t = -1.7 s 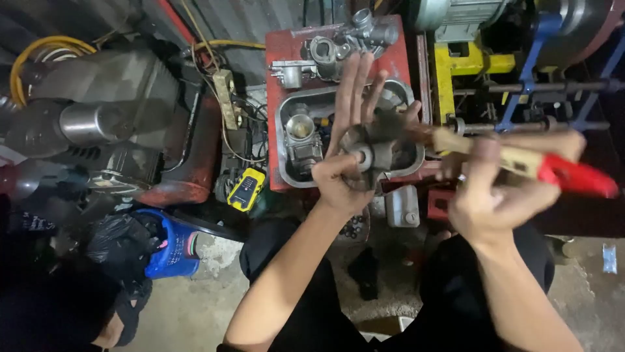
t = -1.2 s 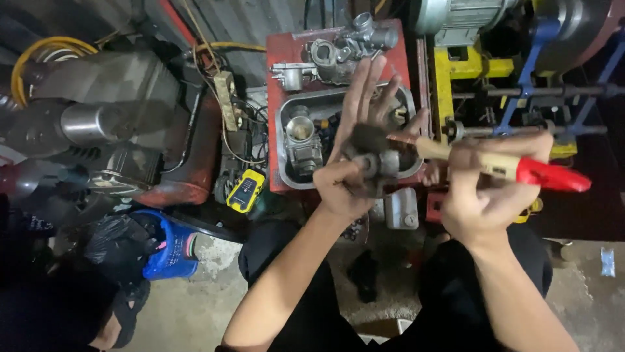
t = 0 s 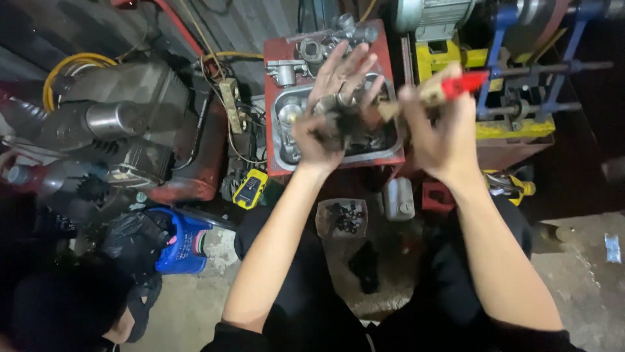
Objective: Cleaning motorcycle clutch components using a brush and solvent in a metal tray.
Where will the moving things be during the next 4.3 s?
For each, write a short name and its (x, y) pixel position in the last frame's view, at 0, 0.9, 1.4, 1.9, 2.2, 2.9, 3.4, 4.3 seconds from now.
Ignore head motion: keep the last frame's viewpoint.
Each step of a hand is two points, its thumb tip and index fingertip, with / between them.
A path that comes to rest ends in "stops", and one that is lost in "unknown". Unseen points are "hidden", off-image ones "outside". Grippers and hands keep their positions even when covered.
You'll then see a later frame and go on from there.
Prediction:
wooden paintbrush with red handle tip: (415, 102) hidden hidden hidden hidden (350, 49) (380, 67) (383, 82)
round metal clutch pulley with hub: (334, 127) (323, 137) (325, 128) (328, 118) (330, 113) (328, 102) (330, 112) (331, 117)
left hand: (336, 112)/(345, 45) (304, 103)/(316, 110) unknown
right hand: (410, 89)/(419, 97) (480, 79)/(469, 88) (464, 85)/(447, 107) (464, 85)/(461, 105) (478, 78)/(474, 79) (344, 57)/(343, 60) (363, 76)/(359, 88) (377, 90)/(366, 100)

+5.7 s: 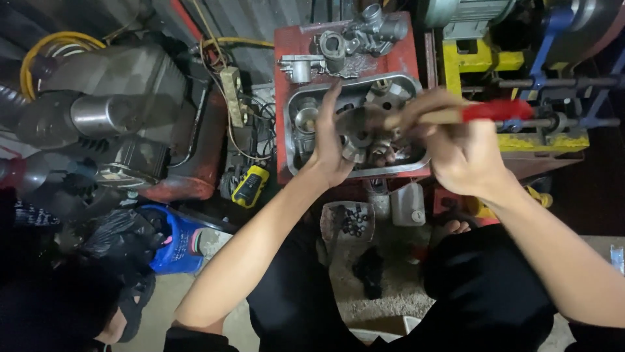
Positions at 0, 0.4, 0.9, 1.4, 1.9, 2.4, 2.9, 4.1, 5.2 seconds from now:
wooden paintbrush with red handle tip: (439, 116) (434, 122) (382, 158) (426, 129) (405, 134) (433, 93) (450, 90) (444, 96) (434, 130)
round metal clutch pulley with hub: (363, 135) (364, 134) (361, 129) (358, 128) (352, 123) (358, 124) (360, 126) (358, 124) (354, 123)
left hand: (335, 85)/(360, 89) (333, 84)/(353, 91) (330, 80)/(336, 87) (322, 81)/(338, 85) (311, 91)/(325, 75) (317, 94)/(329, 79) (321, 96)/(332, 77) (326, 86)/(344, 79) (333, 85)/(350, 87)
right hand: (420, 130)/(402, 141) (425, 141)/(399, 141) (413, 158)/(392, 175) (424, 150)/(406, 160) (410, 139)/(396, 153) (421, 97)/(409, 114) (432, 90)/(418, 97) (439, 110)/(421, 126) (431, 139)/(407, 136)

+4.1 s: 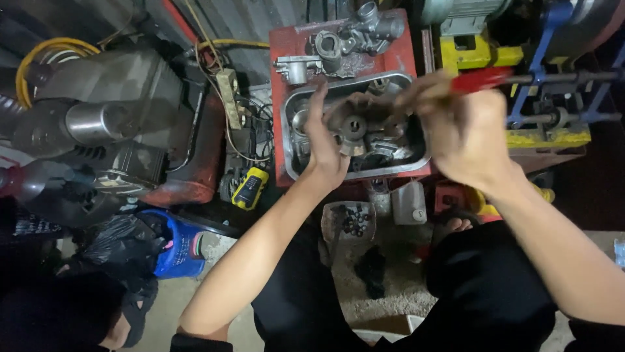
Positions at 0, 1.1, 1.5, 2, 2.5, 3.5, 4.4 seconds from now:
wooden paintbrush with red handle tip: (439, 96) (431, 130) (443, 117) (418, 129) (464, 121) (505, 143) (480, 203)
round metal clutch pulley with hub: (354, 126) (351, 124) (350, 129) (346, 127) (360, 133) (358, 147) (347, 156)
left hand: (320, 89)/(339, 81) (328, 87)/(345, 89) (324, 88)/(353, 92) (319, 89)/(337, 87) (326, 92)/(354, 87) (313, 107)/(373, 113) (308, 123)/(336, 111)
right hand: (436, 111)/(418, 128) (428, 141)/(403, 138) (435, 122)/(407, 121) (434, 134)/(411, 145) (441, 126)/(422, 118) (470, 139)/(461, 124) (468, 208)/(439, 179)

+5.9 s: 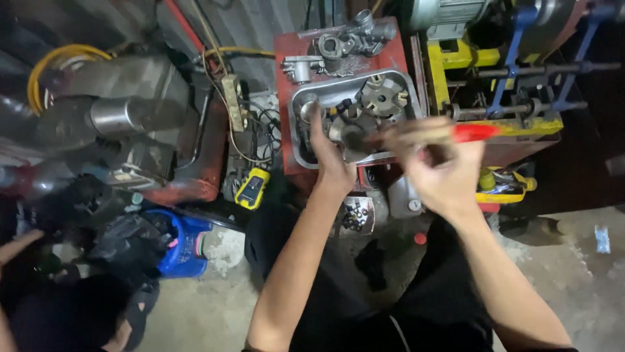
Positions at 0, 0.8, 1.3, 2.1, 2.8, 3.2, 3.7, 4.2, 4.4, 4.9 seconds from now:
wooden paintbrush with red handle tip: (422, 138) (422, 102) (427, 128) (404, 141) (418, 150) (413, 150) (439, 105) (419, 135) (429, 128) (428, 103)
round metal clutch pulley with hub: (353, 138) (358, 133) (360, 131) (356, 130) (362, 130) stops
left hand: (309, 104)/(340, 101) (329, 99)/(349, 105) (322, 95)/(357, 99) (313, 101)/(350, 104) (320, 98)/(340, 98) (319, 101)/(337, 100) (323, 98)/(341, 96) (326, 99)/(335, 101) (319, 95)/(325, 103) (320, 97)/(350, 94)
right hand: (387, 132)/(390, 133) (405, 114)/(405, 118) (404, 120)/(395, 127) (391, 124)/(386, 133) (399, 133)/(391, 142) (393, 139)/(394, 150) (408, 110)/(409, 118) (399, 116)/(392, 129) (406, 113)/(397, 127) (404, 109)/(409, 109)

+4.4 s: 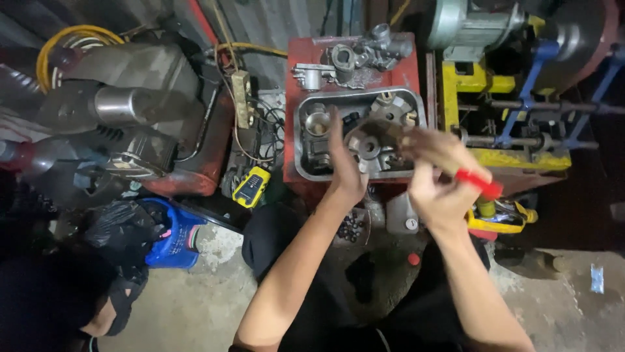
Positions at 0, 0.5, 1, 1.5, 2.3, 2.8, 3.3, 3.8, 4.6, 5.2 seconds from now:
wooden paintbrush with red handle tip: (437, 160) (440, 134) (454, 147) (436, 136) (457, 153) (437, 160) (444, 174) (432, 153) (458, 173) (454, 168)
left hand: (328, 109)/(334, 115) (330, 110)/(361, 108) (331, 108)/(369, 106) (340, 119)/(356, 104) (337, 119)/(364, 106) (332, 117)/(386, 121) (332, 114)/(373, 118) (329, 109)/(378, 117) (325, 127)/(371, 116) (321, 128)/(374, 123)
right hand: (416, 141)/(404, 155) (414, 136)/(419, 138) (426, 141)/(421, 144) (429, 139)/(418, 144) (431, 137)/(425, 144) (417, 148)/(411, 156) (429, 159)/(421, 168) (422, 150)/(416, 156) (438, 147)/(430, 154) (432, 150)/(421, 164)

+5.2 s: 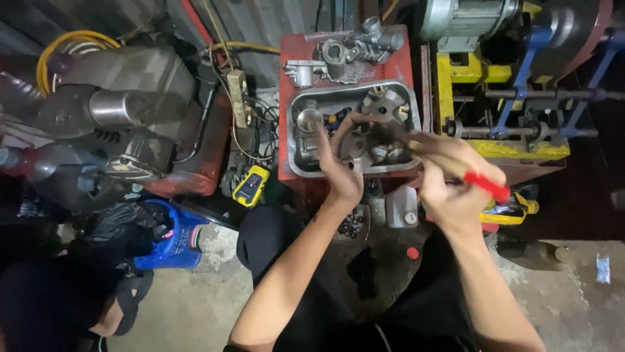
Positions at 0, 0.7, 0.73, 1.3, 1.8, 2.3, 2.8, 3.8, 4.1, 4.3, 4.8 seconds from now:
wooden paintbrush with red handle tip: (441, 163) (469, 157) (473, 157) (436, 153) (502, 143) (466, 123) (416, 191) (452, 150) (434, 144) (454, 156) (469, 141)
round metal clutch pulley with hub: (358, 147) (360, 144) (361, 145) (367, 146) (362, 151) (379, 147) (368, 149) (366, 163) (367, 157) (367, 163) (370, 166)
left hand: (309, 127)/(363, 120) (327, 144)/(336, 111) (341, 157)/(325, 118) (342, 122)/(343, 108) (351, 117)/(357, 110) (363, 114)/(375, 109) (365, 115)/(371, 131) (354, 113)/(394, 116) (350, 110)/(399, 104) (351, 105)/(399, 102) (361, 133)/(401, 95)
right hand: (418, 145)/(408, 160) (433, 141)/(434, 144) (431, 144)/(441, 145) (427, 149)/(415, 149) (467, 129)/(479, 130) (448, 120)/(434, 131) (391, 180)/(392, 199) (418, 142)/(418, 158) (403, 153)/(405, 162) (417, 151)/(422, 151) (434, 141)/(442, 138)

